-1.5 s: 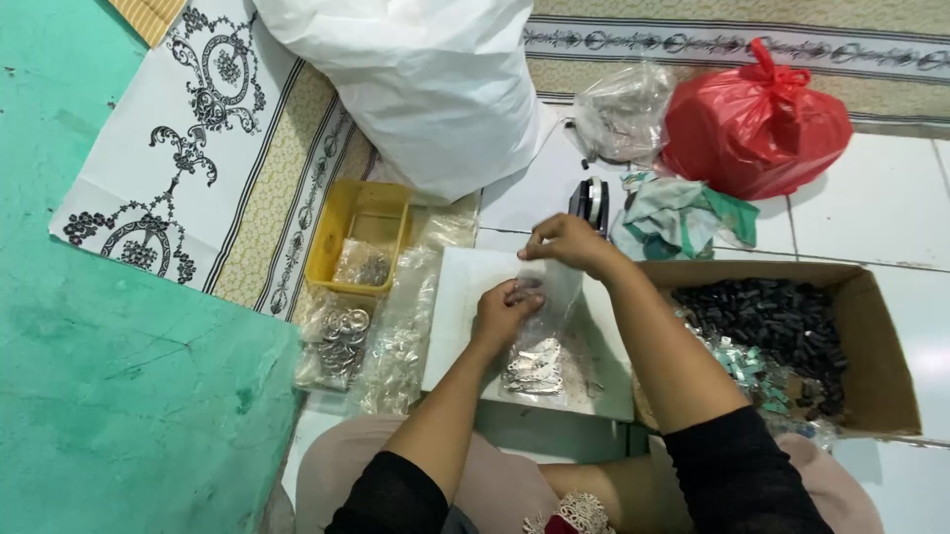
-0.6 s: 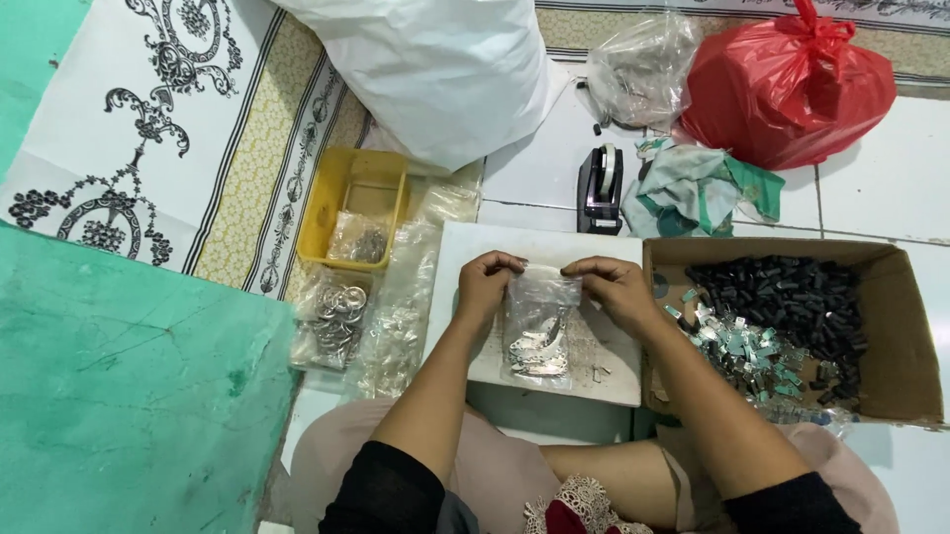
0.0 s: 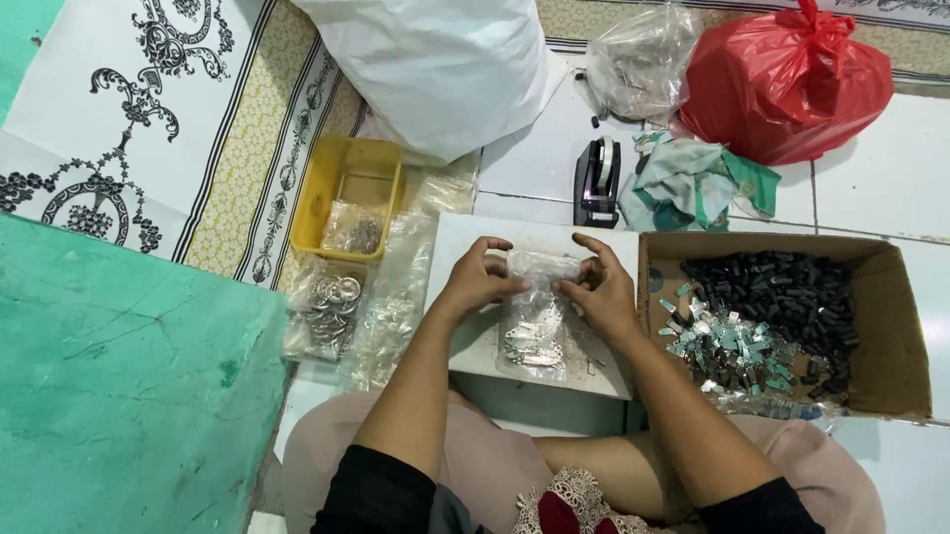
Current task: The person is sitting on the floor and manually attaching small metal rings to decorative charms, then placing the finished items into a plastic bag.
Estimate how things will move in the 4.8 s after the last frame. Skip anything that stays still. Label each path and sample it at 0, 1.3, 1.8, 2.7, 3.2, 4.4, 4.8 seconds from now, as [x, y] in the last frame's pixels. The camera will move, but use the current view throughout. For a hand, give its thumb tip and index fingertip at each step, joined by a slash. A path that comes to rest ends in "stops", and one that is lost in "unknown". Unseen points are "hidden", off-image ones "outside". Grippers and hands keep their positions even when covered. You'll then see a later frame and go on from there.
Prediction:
clear plastic bag of metal charms: [536, 320] [522, 332] [526, 336] [538, 330] stops
left hand: [523, 287]/[508, 250] [525, 313]/[518, 295] [507, 317]/[508, 309] [527, 310]/[523, 296] stops
right hand: [553, 287]/[575, 239] [506, 374]/[519, 310] [523, 355]/[521, 317] [602, 198]/[619, 182] [607, 207]/[627, 193] [619, 219]/[639, 202] [617, 224]/[644, 197]

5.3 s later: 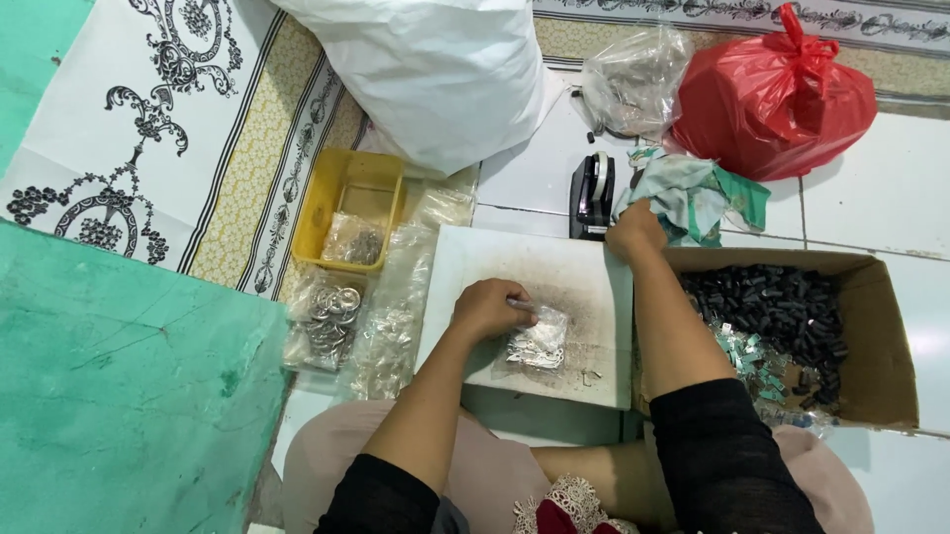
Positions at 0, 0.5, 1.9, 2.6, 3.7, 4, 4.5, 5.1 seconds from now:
clear plastic bag of metal charms: [539, 338] [539, 327] [537, 328] [541, 331] [543, 310] stops
left hand: [532, 323]/[531, 307] [535, 311]/[528, 295] [534, 334]/[531, 291] [530, 343]/[536, 293] [544, 303]/[529, 281] [537, 308]/[527, 282] [530, 298]/[516, 269] [531, 300]/[518, 270]
right hand: [617, 237]/[639, 213] [607, 215]/[643, 192] [547, 330]/[551, 280] [555, 328]/[560, 313] [562, 301]/[558, 298] [574, 290]/[578, 283] [569, 279]/[573, 272] [639, 216]/[645, 194]

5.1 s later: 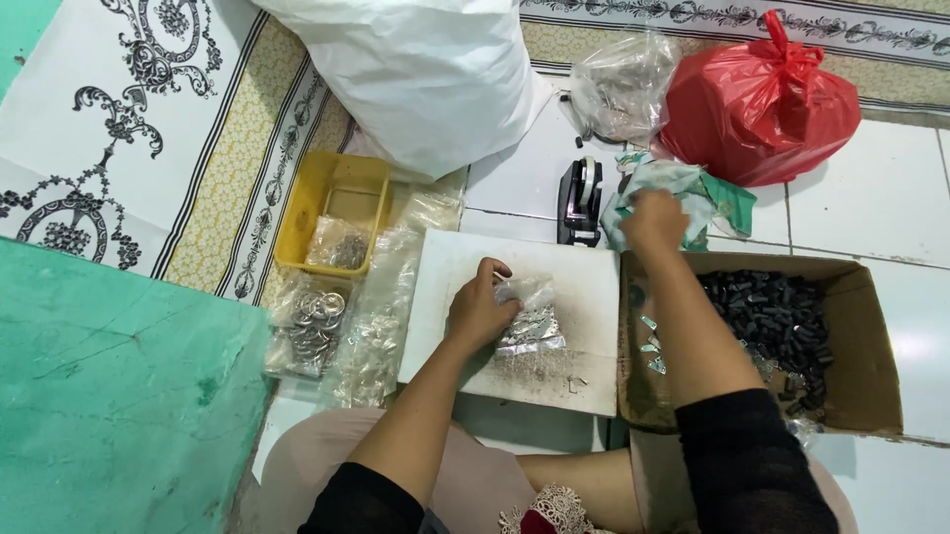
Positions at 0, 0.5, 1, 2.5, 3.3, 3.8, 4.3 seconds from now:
left hand: [518, 307]/[505, 277] [518, 308]/[505, 278] [517, 308]/[505, 278] [521, 306]/[506, 277] [518, 313]/[511, 274] [528, 307]/[526, 294] [500, 284]/[482, 286]
right hand: [628, 223]/[633, 201] [589, 224]/[618, 217] [593, 239]/[614, 232] [528, 309]/[529, 308] [532, 301]/[551, 273] [528, 336]/[555, 306] [560, 302]/[569, 294]

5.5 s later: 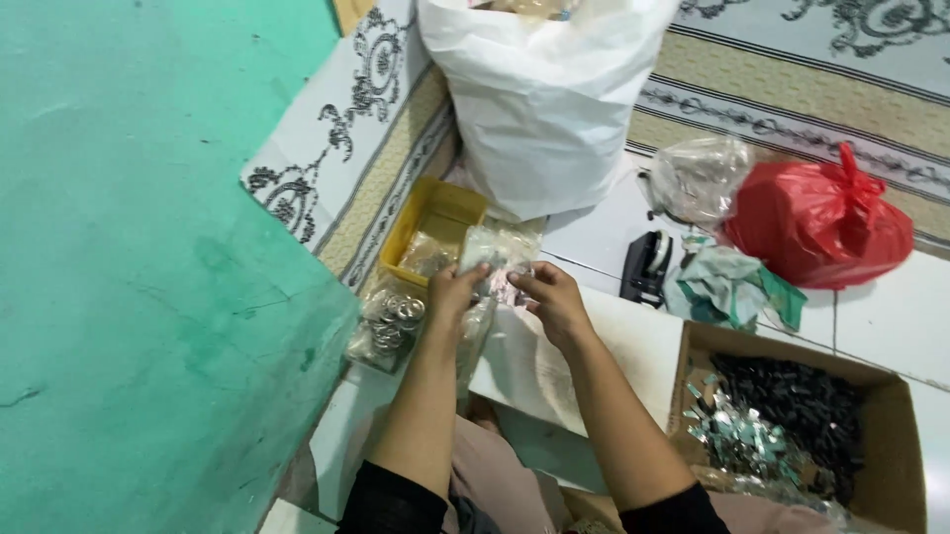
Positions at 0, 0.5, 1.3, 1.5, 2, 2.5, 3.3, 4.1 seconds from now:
clear plastic bag of metal charms: [496, 266] [430, 254] [427, 251] [422, 257] stops
left hand: [492, 268]/[480, 270] [398, 246]/[388, 235] [426, 264]/[426, 250] [482, 263]/[489, 244] [718, 410]/[729, 395] [725, 450]/[732, 428] [716, 451]/[721, 433] [727, 429]/[718, 419]
right hand: [510, 279]/[517, 270] [451, 252]/[459, 238] [451, 278]/[442, 271] [517, 307]/[506, 291] [776, 434]/[772, 415] [769, 438]/[765, 421] [739, 455]/[741, 434] [757, 437]/[760, 430]

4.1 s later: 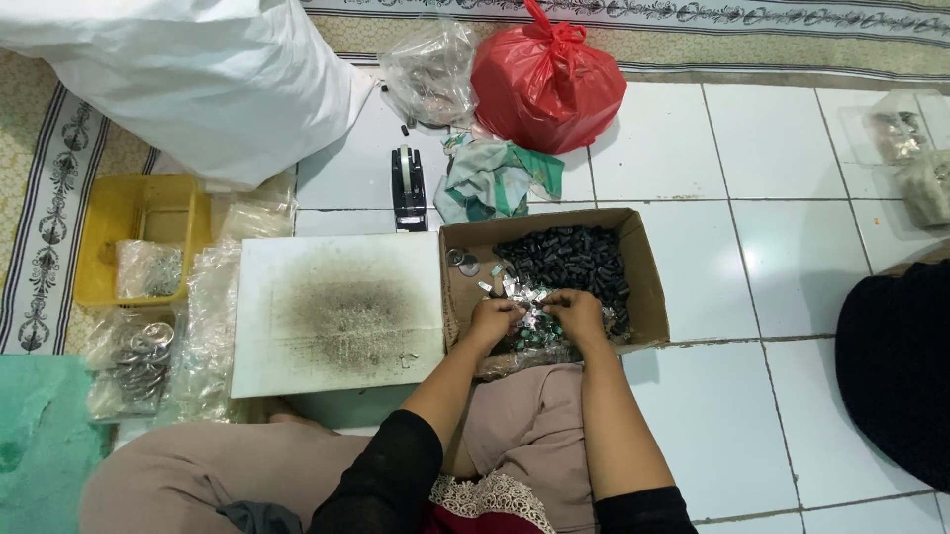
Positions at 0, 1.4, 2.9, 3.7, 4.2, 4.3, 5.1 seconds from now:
bunch of silver and teal charms: [533, 306] [367, 312] stops
bunch of silver and teal charms: hidden hidden [520, 307] [520, 304] [526, 308] [527, 308] [466, 304]
left hand: [523, 310]/[518, 303] [362, 315]/[356, 307] [502, 325]/[510, 316] [509, 314]/[507, 306] [515, 307]/[516, 300] [522, 305]/[519, 299] [461, 308]/[455, 294]
right hand: [544, 308]/[547, 300] [369, 316]/[371, 298] [527, 332]/[523, 306] [540, 314]/[533, 300] [534, 306]/[534, 292] [534, 307]/[533, 293] [467, 311]/[472, 291]

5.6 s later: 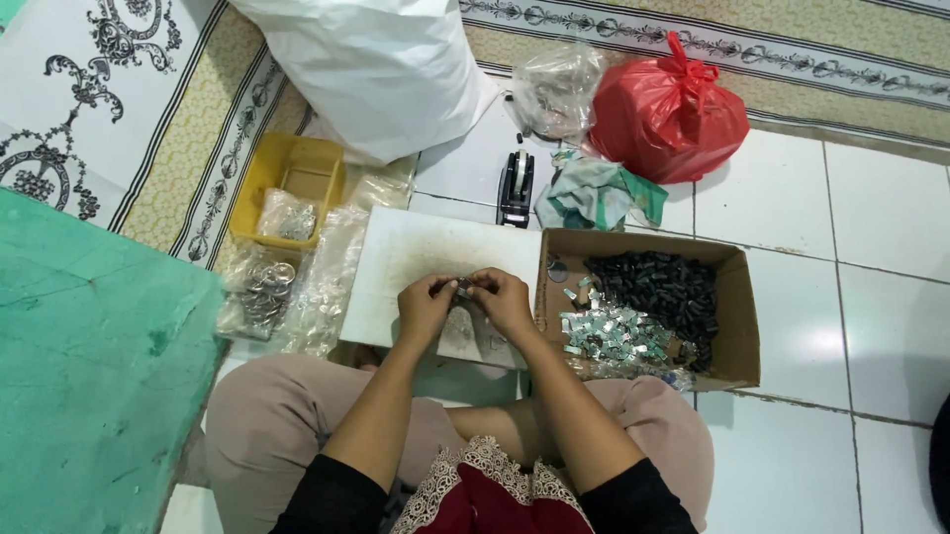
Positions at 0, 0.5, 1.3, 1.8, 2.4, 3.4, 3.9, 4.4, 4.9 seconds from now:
bunch of silver and teal charms: hidden hidden hidden [605, 329] [609, 329] [621, 324] [595, 301] [451, 279] [445, 286]
left hand: [453, 282]/[450, 278] [440, 273]/[444, 261] [598, 338]/[605, 316] [592, 342]/[595, 331] [602, 327]/[601, 323] [622, 323]/[613, 314] [595, 302]/[585, 293] [443, 281]/[438, 273] [416, 283]/[416, 282]
right hand: [471, 291]/[471, 279] [502, 300]/[493, 284] [627, 347]/[615, 320] [617, 344]/[612, 334] [622, 333]/[619, 327] [622, 328]/[623, 319] [590, 307]/[593, 296] [448, 285]/[450, 266] [468, 282]/[463, 264]

